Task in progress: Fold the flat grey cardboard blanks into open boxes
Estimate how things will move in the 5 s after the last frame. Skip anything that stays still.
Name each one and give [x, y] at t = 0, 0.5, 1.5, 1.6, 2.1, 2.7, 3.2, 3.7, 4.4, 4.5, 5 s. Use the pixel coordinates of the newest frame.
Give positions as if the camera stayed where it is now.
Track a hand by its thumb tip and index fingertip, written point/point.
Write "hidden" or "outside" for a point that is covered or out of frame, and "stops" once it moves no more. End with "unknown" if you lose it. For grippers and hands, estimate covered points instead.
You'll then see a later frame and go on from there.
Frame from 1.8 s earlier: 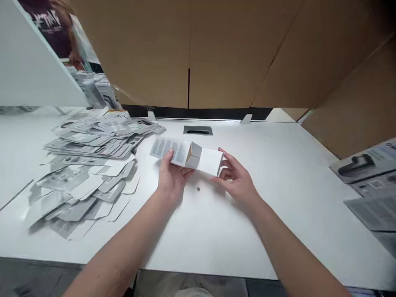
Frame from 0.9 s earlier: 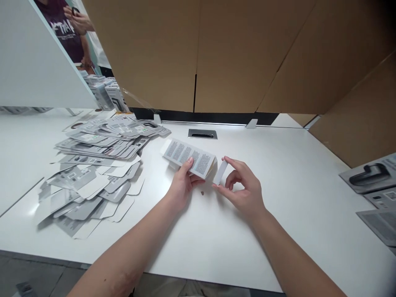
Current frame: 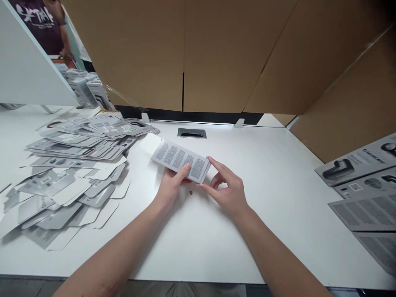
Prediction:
grey cardboard box: [181, 160] [186, 165] [183, 156] [193, 152] [287, 155] [353, 169] [348, 176] stops
grey cardboard box: hidden hidden hidden hidden hidden hidden hidden hidden [94, 163] [93, 161] [185, 163]
right hand: [199, 183]/[206, 157] [200, 185]/[200, 175] [198, 186]/[206, 168] [198, 189]/[209, 158] [271, 159]/[287, 154] [321, 165]/[388, 162] unknown

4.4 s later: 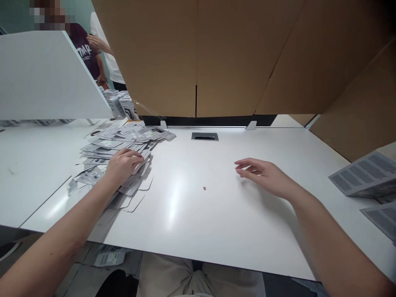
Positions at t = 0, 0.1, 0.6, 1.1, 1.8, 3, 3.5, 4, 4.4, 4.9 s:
grey cardboard box: [127, 160] [127, 159] [199, 160] [213, 162] [203, 158] [194, 165] [198, 168] [195, 159] [198, 157] [197, 167]
left hand: [144, 158]/[143, 164] [145, 159]/[144, 163] [212, 180]/[218, 186] [192, 165]/[198, 156] [191, 152]/[207, 155] [191, 159]/[205, 165] [200, 166]/[212, 169] [200, 160]/[200, 161] [209, 165]/[201, 163] [199, 158]/[197, 158]
right hand: [236, 169]/[235, 167] [224, 171]/[222, 169] [219, 161]/[210, 175] [234, 160]/[231, 175] [216, 167]/[209, 168] [215, 183]/[211, 182] [216, 179]/[209, 172] [222, 172]/[218, 162] [212, 169]/[210, 174] [210, 173]/[209, 181]

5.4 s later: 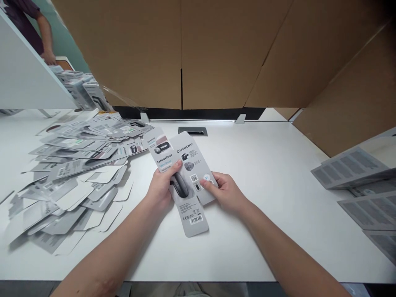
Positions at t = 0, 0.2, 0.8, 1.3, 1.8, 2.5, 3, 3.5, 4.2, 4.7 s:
grey cardboard box: [184, 172] [185, 170] [184, 165] [181, 165] [183, 166] [194, 171] [181, 163] [171, 159] [185, 166] [188, 166]
left hand: [184, 159]/[181, 160] [189, 162]/[185, 161] [187, 159]/[179, 152] [182, 161]/[181, 160] [188, 163]/[189, 161] [201, 173]/[200, 169] [185, 162]/[188, 161] unknown
right hand: [199, 179]/[197, 185] [199, 178]/[196, 180] [205, 170]/[204, 162] [198, 188]/[195, 164] [196, 192]/[199, 166] [209, 181]/[201, 181] [199, 184]/[203, 167] [198, 183]/[200, 180] [200, 184]/[203, 193] [204, 182]/[209, 192]

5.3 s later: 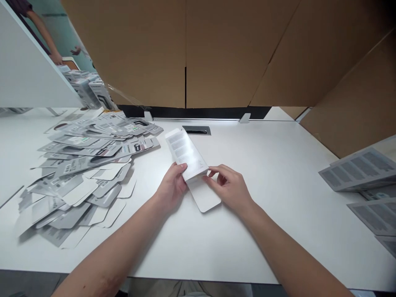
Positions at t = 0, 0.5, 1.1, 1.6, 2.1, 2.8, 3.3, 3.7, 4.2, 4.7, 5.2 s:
grey cardboard box: [187, 155] [181, 159] [166, 153] [168, 154] [170, 154] [171, 153] [186, 160] stops
left hand: [190, 163]/[191, 158] [185, 154]/[185, 155] [168, 149]/[174, 148] [172, 152]/[177, 149] [174, 150]/[178, 150] [165, 148]/[171, 147] [189, 157]/[194, 156] [188, 158]/[192, 154] [191, 159]/[190, 152] [194, 162]/[194, 156] [196, 163]/[195, 162]
right hand: [204, 177]/[204, 174] [205, 176]/[205, 180] [205, 174]/[218, 186] [209, 170]/[220, 182] [204, 176]/[208, 189] [200, 188]/[205, 159] [205, 182]/[216, 156] [204, 182]/[215, 156] [202, 184]/[215, 156] [215, 173]/[212, 167] [214, 173]/[212, 168]

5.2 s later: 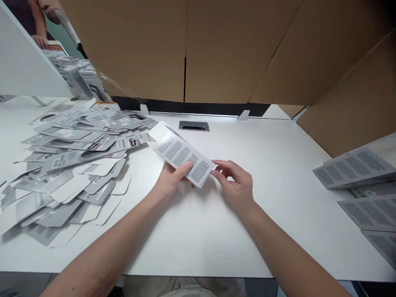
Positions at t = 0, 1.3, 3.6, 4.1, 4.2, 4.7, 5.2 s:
grey cardboard box: [184, 158] [203, 161] [372, 242] stops
grey cardboard box: hidden hidden hidden hidden hidden [137, 132] [186, 139]
left hand: [195, 160]/[193, 158] [206, 184]/[198, 159] [159, 155]/[159, 153] [136, 142]/[135, 141] [144, 140]/[143, 138] [163, 144]/[160, 132] [158, 119]/[145, 91]
right hand: [212, 170]/[210, 165] [203, 183]/[208, 154] unknown

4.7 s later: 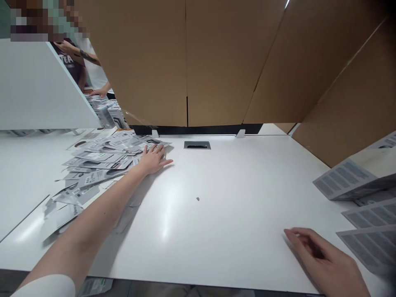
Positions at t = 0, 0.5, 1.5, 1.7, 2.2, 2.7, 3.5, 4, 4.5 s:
grey cardboard box: [150, 152] [190, 157] [182, 178] [184, 179] [187, 181] [187, 171] [202, 197] [241, 153] [194, 185]
left hand: [172, 161]/[169, 151] [170, 145]/[161, 127] [166, 174]/[189, 162] [170, 171]/[192, 166] [181, 177]/[194, 167] [194, 170]/[190, 165] [203, 178]/[201, 181] [183, 162]/[179, 168] [185, 163]/[203, 170]
right hand: [284, 233]/[288, 236] [214, 171]/[219, 157] [203, 192]/[202, 188] [200, 207]/[203, 180] [210, 193]/[201, 190] [221, 184]/[217, 172] [207, 188]/[205, 196] [242, 165]/[241, 181] [214, 193]/[205, 175]

